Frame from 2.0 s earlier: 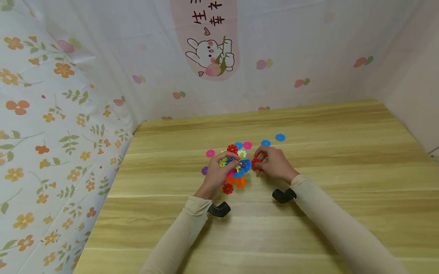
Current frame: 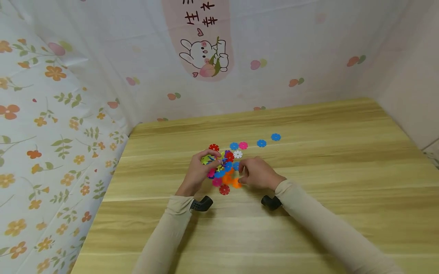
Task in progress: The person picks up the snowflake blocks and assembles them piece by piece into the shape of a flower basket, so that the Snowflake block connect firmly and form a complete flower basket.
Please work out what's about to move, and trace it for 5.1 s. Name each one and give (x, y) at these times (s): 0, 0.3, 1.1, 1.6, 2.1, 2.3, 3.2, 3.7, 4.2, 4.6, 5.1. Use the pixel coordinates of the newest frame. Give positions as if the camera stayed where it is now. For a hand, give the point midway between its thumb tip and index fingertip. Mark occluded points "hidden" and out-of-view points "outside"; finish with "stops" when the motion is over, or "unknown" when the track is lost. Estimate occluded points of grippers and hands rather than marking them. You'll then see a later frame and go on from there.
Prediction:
multicolored snowflake block basket assembly: (218, 164) (222, 164) (228, 168) (232, 170) (235, 172) (236, 172) (238, 173) (245, 167) (250, 152) (238, 158) (234, 166)
red snowflake block: (229, 157) (234, 158) (242, 167) (247, 173) (250, 175) (250, 175) (253, 175) (259, 170) (262, 159) hidden hidden
orange snowflake block: (237, 183) (238, 180) (250, 166) (248, 160) (247, 163) (247, 163) (248, 164) (256, 159) (262, 148) (249, 164) (241, 174)
left hand: (223, 159) (227, 159) (235, 166) (239, 170) (242, 171) (243, 171) (244, 171) (240, 163) (230, 151) (230, 145) (237, 154)
right hand: (242, 178) (240, 182) (252, 165) (250, 160) (249, 163) (250, 163) (251, 163) (260, 157) (266, 148) (252, 167) (247, 179)

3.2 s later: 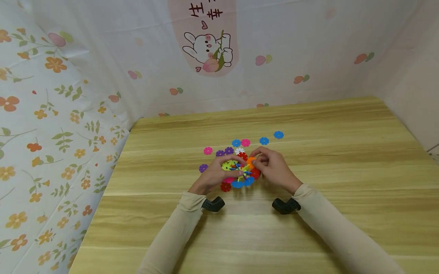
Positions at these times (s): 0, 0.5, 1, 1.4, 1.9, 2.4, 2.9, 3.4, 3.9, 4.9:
multicolored snowflake block basket assembly: (241, 170) (248, 164) (253, 149) (241, 155) (237, 164) (236, 167) (238, 169) (239, 171) (242, 172) (245, 171)
red snowflake block: (256, 174) (262, 168) (266, 157) hidden hidden hidden hidden hidden hidden hidden
orange snowflake block: (251, 162) (260, 157) (267, 146) (253, 161) (244, 172) (241, 178) (244, 180) (244, 183) (247, 184) (250, 182)
blue snowflake block: (279, 135) (279, 135) (279, 135) (279, 135) (279, 135) (279, 135) (278, 136) (277, 139) (275, 150) (257, 160)
left hand: (247, 169) (242, 161) (233, 148) (233, 142) (240, 152) (236, 154) (239, 157) (241, 159) (244, 159) (245, 158)
right hand: (254, 160) (263, 155) (269, 146) (255, 165) (250, 178) (263, 156) (277, 140) (278, 140) (278, 149) (261, 158)

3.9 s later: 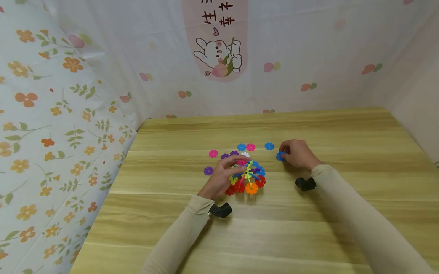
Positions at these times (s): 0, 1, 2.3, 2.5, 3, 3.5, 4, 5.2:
multicolored snowflake block basket assembly: (248, 177) (250, 175) (249, 175) (246, 176) (227, 165) (229, 165) (234, 162) (242, 162)
orange snowflake block: (252, 188) (255, 186) (253, 187) (249, 188) (233, 172) (235, 171) (240, 169) (251, 171)
blue snowflake block: (281, 156) (263, 165) (262, 166) (259, 166) (234, 151) (235, 149) (240, 147) (247, 147)
blue snowflake block: hidden hidden hidden hidden (246, 167) (250, 171) (258, 176) (261, 158)
left hand: (250, 164) (251, 162) (252, 163) (248, 161) (225, 151) (225, 153) (228, 153) (241, 154)
right hand: (283, 155) (267, 163) (264, 168) (262, 166) (252, 171) (251, 173) (259, 174) (262, 159)

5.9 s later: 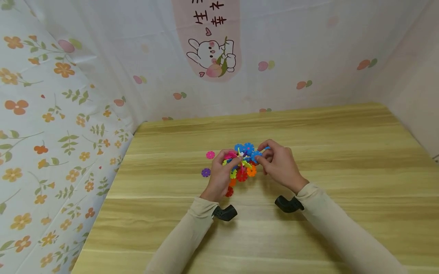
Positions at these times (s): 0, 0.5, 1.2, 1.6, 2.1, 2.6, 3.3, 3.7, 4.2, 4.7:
multicolored snowflake block basket assembly: (242, 162) (243, 164) (244, 166) (244, 170) (230, 165) (221, 156) (225, 158) (229, 160) (235, 163) (240, 165)
orange snowflake block: (251, 171) (252, 173) (257, 173) (257, 172) (243, 164) (232, 152) (236, 155) (241, 157) (247, 161) hidden
blue snowflake block: (248, 148) (250, 151) (248, 152) (238, 151) (225, 151) (212, 143) (217, 144) (222, 146) (230, 149) (236, 150)
blue snowflake block: (256, 157) (256, 161) (257, 157) (250, 158) (235, 151) (222, 141) (227, 143) (231, 145) (239, 149) (245, 152)
red snowflake block: (228, 191) (228, 191) (228, 191) (228, 191) (228, 191) (228, 191) (247, 198) (257, 183) (255, 160) (254, 161)
left hand: (242, 155) (245, 158) (241, 160) (242, 165) (228, 161) (218, 150) (223, 153) (228, 157) (235, 159) (242, 161)
right hand: (259, 156) (260, 160) (259, 155) (251, 155) (249, 153) (234, 189) (247, 198) (257, 187) (257, 161) (257, 158)

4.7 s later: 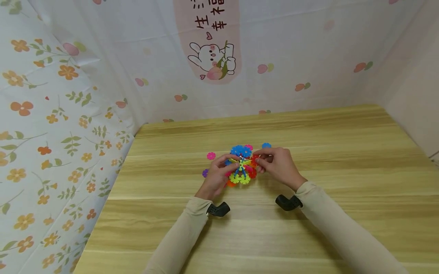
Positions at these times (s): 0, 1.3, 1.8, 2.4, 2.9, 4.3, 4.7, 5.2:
multicolored snowflake block basket assembly: (241, 165) (247, 168) (243, 179) (237, 178) (237, 178) (237, 166) (237, 167) (239, 170)
red snowflake block: (254, 161) (259, 161) (252, 163) (243, 165) (242, 162) (240, 153) stops
blue snowflake block: (266, 145) (266, 145) (266, 145) (264, 147) (269, 147) (250, 154) (251, 157) (250, 160)
left hand: (242, 162) (244, 164) (247, 169) (241, 169) (240, 166) (235, 159) stops
right hand: (256, 159) (259, 152) (248, 155) (263, 146) (271, 147) (252, 153) (252, 156) (252, 161)

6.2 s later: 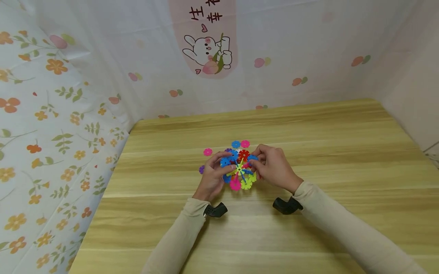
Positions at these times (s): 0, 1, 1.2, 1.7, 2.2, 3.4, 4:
multicolored snowflake block basket assembly: (239, 169) (236, 165) (236, 167) (217, 153) (220, 151) (232, 161) (235, 165)
red snowflake block: (244, 155) (235, 151) (229, 152) (209, 140) (211, 138) (226, 146) (228, 152)
blue snowflake block: (252, 161) (244, 152) (240, 153) (218, 137) (220, 135) (235, 145) (237, 150)
orange snowflake block: hidden hidden hidden (229, 178) (229, 180) (248, 149) (249, 153)
left hand: (236, 161) (229, 156) (233, 160) (212, 148) (212, 146) (229, 151) (231, 153)
right hand: (253, 162) (249, 154) (244, 153) (241, 163) (232, 182) (249, 150) (249, 155)

